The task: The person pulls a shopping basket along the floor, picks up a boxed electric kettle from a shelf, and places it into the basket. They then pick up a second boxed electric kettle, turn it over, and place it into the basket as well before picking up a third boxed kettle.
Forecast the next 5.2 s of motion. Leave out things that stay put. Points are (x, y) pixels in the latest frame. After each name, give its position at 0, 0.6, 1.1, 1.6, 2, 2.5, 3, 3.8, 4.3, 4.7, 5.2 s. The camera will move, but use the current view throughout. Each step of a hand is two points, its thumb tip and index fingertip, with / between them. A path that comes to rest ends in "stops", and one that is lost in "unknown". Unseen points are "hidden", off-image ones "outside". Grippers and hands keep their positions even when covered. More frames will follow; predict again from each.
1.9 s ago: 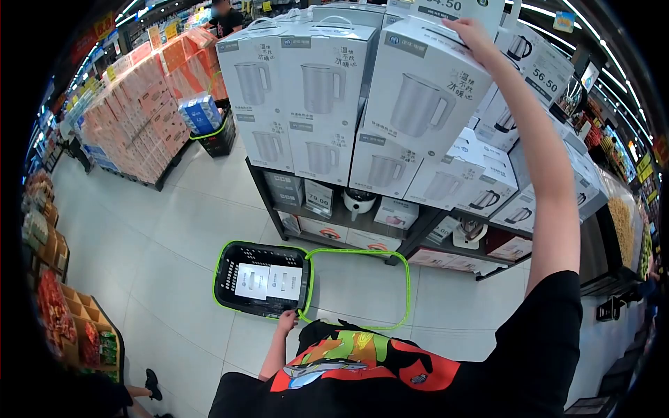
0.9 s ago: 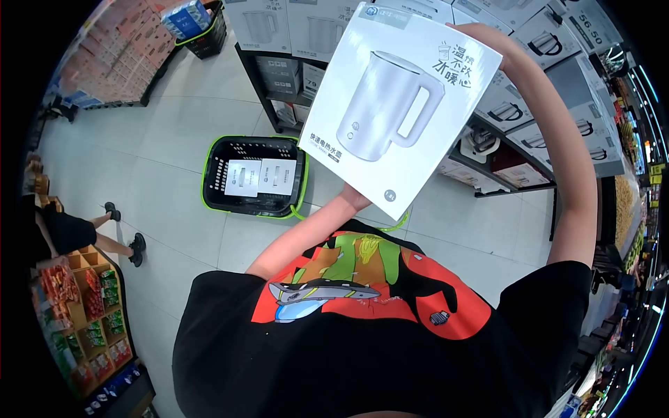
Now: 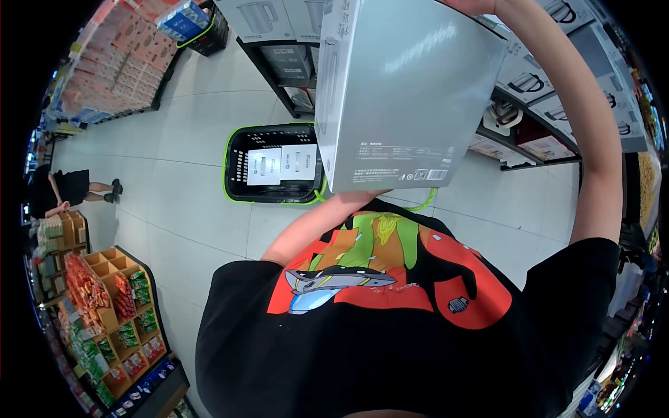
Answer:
box with white kettle picture: (402, 94) (420, 123) (449, 193) (348, 262) (237, 265) (201, 263) (217, 181) (230, 150) (236, 143) (240, 144) (246, 142)
left hand: (360, 154)/(385, 148) (347, 152)/(369, 136) (378, 213)/(382, 197) (344, 259)/(341, 238) (262, 269)/(247, 262) (240, 235)/(237, 232) (242, 179)/(244, 182) (240, 160)/(241, 162) (245, 152)/(247, 154) (246, 153)/(240, 152) (270, 153)/(268, 146)
right hand: outside (456, 17)/(449, 28) (475, 92)/(490, 96) (387, 142)/(411, 141) (269, 221)/(280, 220) (226, 227)/(237, 224) (239, 155)/(237, 151) (336, 237)/(333, 240) (315, 242)/(312, 243) (316, 250)/(313, 250) (337, 281)/(336, 277)

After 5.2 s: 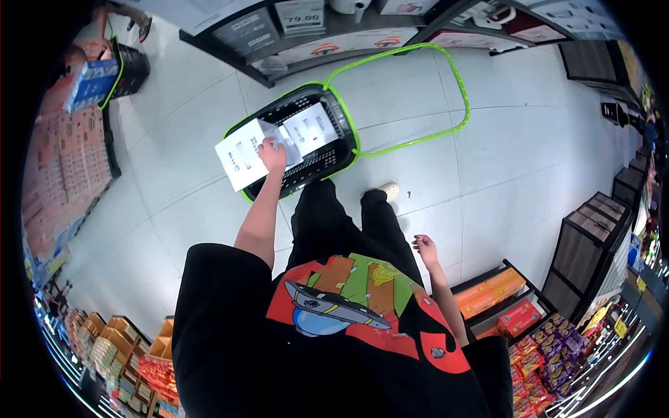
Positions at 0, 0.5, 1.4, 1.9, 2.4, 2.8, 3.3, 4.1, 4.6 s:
black shopping basket with green handle: (296, 141) (313, 137) (326, 128) (330, 127) (360, 124) (391, 110) (431, 94) (442, 86) (442, 86)
box with white kettle picture: (251, 153) (294, 164) (324, 121) (311, 127) (341, 120) (373, 106) (415, 88) (419, 77) (419, 77)
left hand: (279, 145)/(271, 139) (415, 151)/(409, 146) (469, 85)/(466, 94) (469, 94)/(466, 102) (506, 119)/(498, 125) (529, 88)/(523, 91) (560, 83)/(557, 82) (576, 85)/(569, 79) unknown
right hand: (418, 238)/(414, 235) (476, 251)/(475, 246) (552, 181)/(550, 178) (598, 72)/(596, 68) unknown

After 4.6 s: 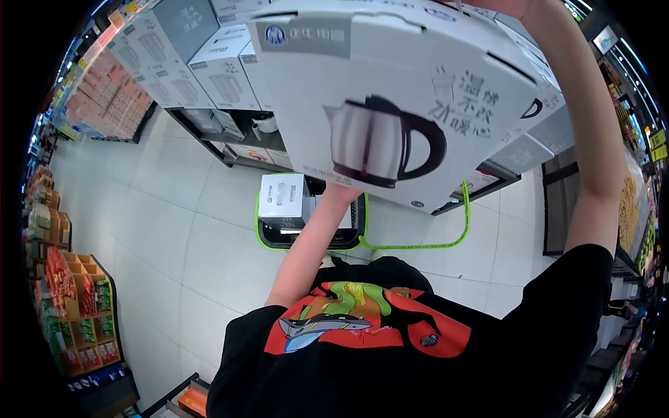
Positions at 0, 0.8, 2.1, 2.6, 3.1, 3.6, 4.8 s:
box with steel kettle picture: (429, 77) (387, 125) (400, 161) (357, 193) (348, 216) (345, 206) (334, 210)

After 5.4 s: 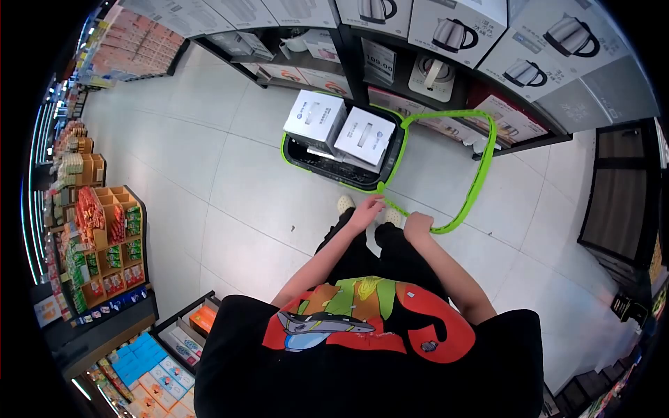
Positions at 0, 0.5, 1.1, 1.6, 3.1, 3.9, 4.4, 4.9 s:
black shopping basket with green handle: (343, 144) (329, 177) (317, 198) (345, 225) (427, 226) (463, 296) (445, 320) (417, 333)
box with white kettle picture: (316, 119) (326, 128) (330, 138) (332, 139) (348, 142) (397, 214) (417, 242) (402, 273)
box with steel kettle picture: (365, 138) (376, 153) (377, 165) (374, 160) (364, 166) (396, 230) (407, 263) (379, 303)
left hand: (381, 205)/(383, 198) (435, 276)/(436, 267) (391, 257)/(381, 260) (429, 292)/(417, 293) (460, 310)/(450, 307) (460, 369)/(456, 371) (408, 399)/(405, 403) (351, 407)/(347, 405)
right hand: (412, 225)/(414, 224) (379, 260)/(382, 254) (358, 278)/(357, 275) (406, 327)/(404, 325) (513, 282)/(510, 277) (497, 349)/(500, 343) (448, 401)/(453, 394) outside

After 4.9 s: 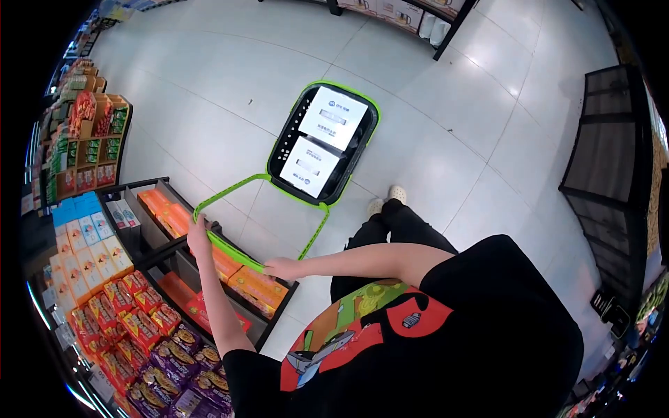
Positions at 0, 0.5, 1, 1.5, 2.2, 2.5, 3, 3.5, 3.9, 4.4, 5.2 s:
black shopping basket with green handle: (323, 143) (279, 158) (238, 153) (233, 163) (224, 176) (207, 179) (256, 156) (309, 149) (324, 145) (350, 84) (420, 26)
box with white kettle picture: (332, 117) (284, 140) (256, 147) (269, 153) (277, 158) (254, 164) (243, 149) (295, 139) (330, 124) (375, 58) (441, 4)
box with steel kettle picture: (308, 167) (258, 180) (221, 167) (230, 169) (241, 169) (227, 174) (241, 170) (291, 165) (323, 161) (357, 93) (424, 32)
left hand: (208, 219)/(203, 213) (193, 173)/(188, 175) (190, 138)/(188, 135) (202, 124)/(199, 122) (195, 123)/(194, 120) (176, 150)/(176, 149) (216, 216)/(220, 210) (241, 231)/(248, 229) (275, 237)/(281, 232) (286, 162)/(288, 158) (337, 103)/(337, 101)
right hand: (262, 272)/(269, 276) (221, 254)/(234, 259) (193, 216)/(202, 224) (206, 203)/(212, 210) (204, 190)/(209, 196) (195, 207)/(204, 208) (246, 248)/(250, 247) (289, 254)/(294, 254) (322, 254)/(331, 252) (319, 189)/(329, 192) (381, 119)/(385, 132)

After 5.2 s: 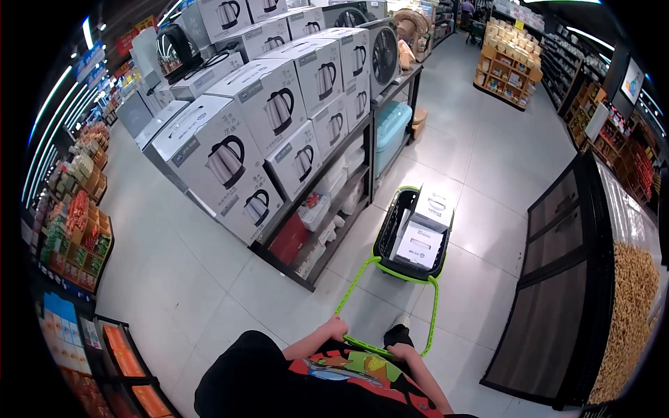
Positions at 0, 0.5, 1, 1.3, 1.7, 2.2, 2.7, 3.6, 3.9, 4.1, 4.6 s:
black shopping basket with green handle: (414, 236) (453, 181) (440, 134) (432, 115) (432, 104) (428, 110) (434, 112) (454, 89) stops
box with white kettle picture: (434, 207) (473, 147) (452, 99) (441, 84) (439, 76) (437, 85) (448, 93) stops
box with steel kettle picture: (419, 246) (463, 185) (448, 131) (437, 112) (436, 102) (434, 110) (443, 114) stops
box with steel kettle picture: (349, 56) (349, 56) (349, 56) (349, 56) (349, 56) (349, 56) (348, 57) (426, 75) (430, 122) (426, 132) (416, 143)
left hand: (341, 340)/(340, 336) (400, 290)/(396, 287) (403, 237)/(401, 235) (389, 201)/(386, 200) (395, 184)/(393, 184) (400, 93)/(402, 89) (334, 29)/(327, 31) (415, 31)/(413, 38) (424, 64)/(424, 70) (419, 81)/(420, 87) (416, 93)/(415, 96)
right hand: (389, 348)/(394, 359) (445, 296)/(447, 297) (446, 245)/(449, 253) (429, 221)/(430, 224) (432, 204)/(435, 208) (433, 199)/(434, 204) (432, 199)/(431, 203) (439, 145)/(444, 137) (468, 134)/(450, 135) (465, 134)/(448, 139) (463, 143)/(444, 144)

